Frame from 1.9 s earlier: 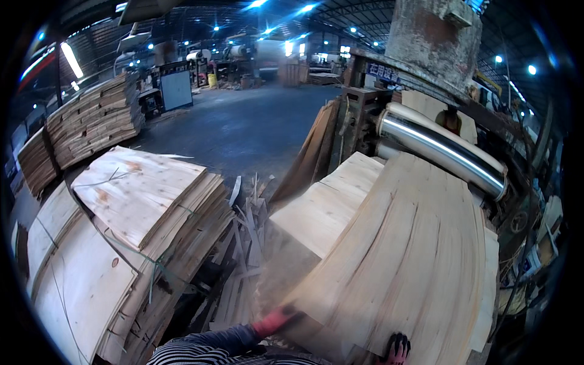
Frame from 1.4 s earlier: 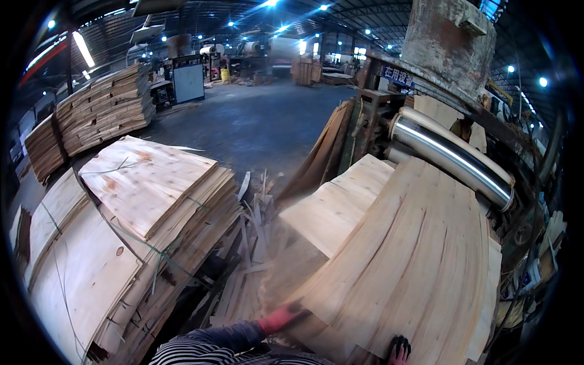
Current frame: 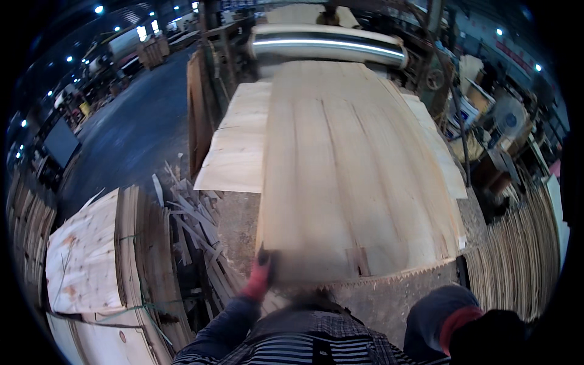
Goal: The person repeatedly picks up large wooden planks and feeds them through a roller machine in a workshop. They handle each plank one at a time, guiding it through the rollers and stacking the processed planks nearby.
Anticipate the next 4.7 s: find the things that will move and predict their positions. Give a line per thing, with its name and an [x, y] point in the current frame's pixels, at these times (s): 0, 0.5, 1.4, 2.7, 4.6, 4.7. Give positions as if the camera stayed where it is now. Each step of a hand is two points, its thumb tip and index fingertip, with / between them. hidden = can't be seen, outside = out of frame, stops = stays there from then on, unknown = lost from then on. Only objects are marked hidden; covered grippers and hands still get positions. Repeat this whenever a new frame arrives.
pale veneer sheet with dark cracks: [345, 155] [336, 150] [345, 146] [325, 78] hidden hidden
pale veneer sheet with reddish streak: hidden hidden hidden [338, 159] [323, 68] [323, 68]
right hand: [405, 303]/[414, 264] [408, 317]/[409, 302] [372, 249]/[365, 226] [372, 274]/[369, 245] [367, 273]/[374, 243] [366, 286]/[375, 255]

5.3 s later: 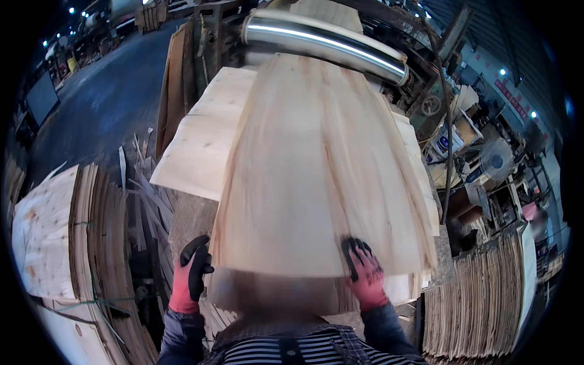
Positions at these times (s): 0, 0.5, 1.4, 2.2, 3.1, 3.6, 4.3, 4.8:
pale veneer sheet with thin brown streaks: [315, 151] [311, 106] hidden hidden hidden hidden hidden hidden
pale veneer sheet with brown patches: hidden [297, 218] [285, 204] [317, 90] hidden hidden hidden hidden
veneer sheet with cream stripe: hidden hidden hidden [310, 203] [299, 157] [328, 99] [292, 88] hidden
pale veneer sheet with notched edge: hidden hidden hidden hidden [297, 291] [297, 291] [313, 202] [320, 137]
left hand: [204, 255]/[203, 244] [230, 297]/[210, 272] [187, 258]/[196, 235] [214, 292]/[205, 275] [243, 298]/[221, 276] [227, 293]/[214, 270] [265, 269]/[269, 248] [241, 288]/[221, 262]
right hand: [346, 277]/[349, 250] [327, 184]/[335, 164] [372, 302]/[378, 272] [306, 256]/[312, 231] [361, 273]/[366, 244] [319, 189]/[329, 170] [335, 320]/[348, 295] [339, 237]/[347, 211]

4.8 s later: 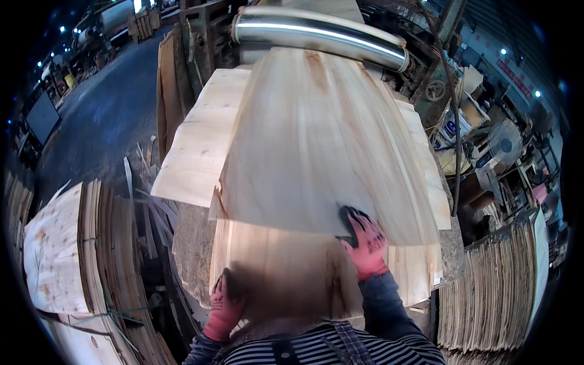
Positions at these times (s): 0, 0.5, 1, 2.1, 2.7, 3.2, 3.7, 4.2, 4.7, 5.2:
pale veneer sheet with notched edge: [315, 141] [312, 85] [312, 85] hidden hidden hidden hidden hidden hidden hidden
tan striped veneer sheet: [306, 269] [306, 269] [314, 208] [321, 84] [321, 84] hidden hidden hidden hidden hidden
whitish veneer sheet with red streak: hidden hidden [224, 237] [224, 237] [302, 214] [335, 120] [296, 92] [296, 92] hidden hidden
veneer sheet with orange-brown streaks: hidden hidden hidden hidden hidden [312, 251] [312, 251] [330, 207] [323, 137] [326, 116]
left hand: [247, 295]/[226, 270] [225, 282]/[218, 269] [264, 276]/[269, 260] [230, 273]/[224, 260] [247, 284]/[244, 258] [236, 293]/[216, 266] [234, 280]/[227, 263] [285, 280]/[282, 246] [228, 281]/[212, 265] [233, 265]/[218, 247]
right hand: [344, 242]/[352, 215] [320, 240]/[325, 216] [340, 320]/[349, 300] [313, 264]/[321, 240] [366, 323]/[380, 296] [345, 213]/[355, 192] [320, 245]/[332, 219] [343, 324]/[358, 300] [348, 242]/[360, 216] [325, 195]/[331, 176]

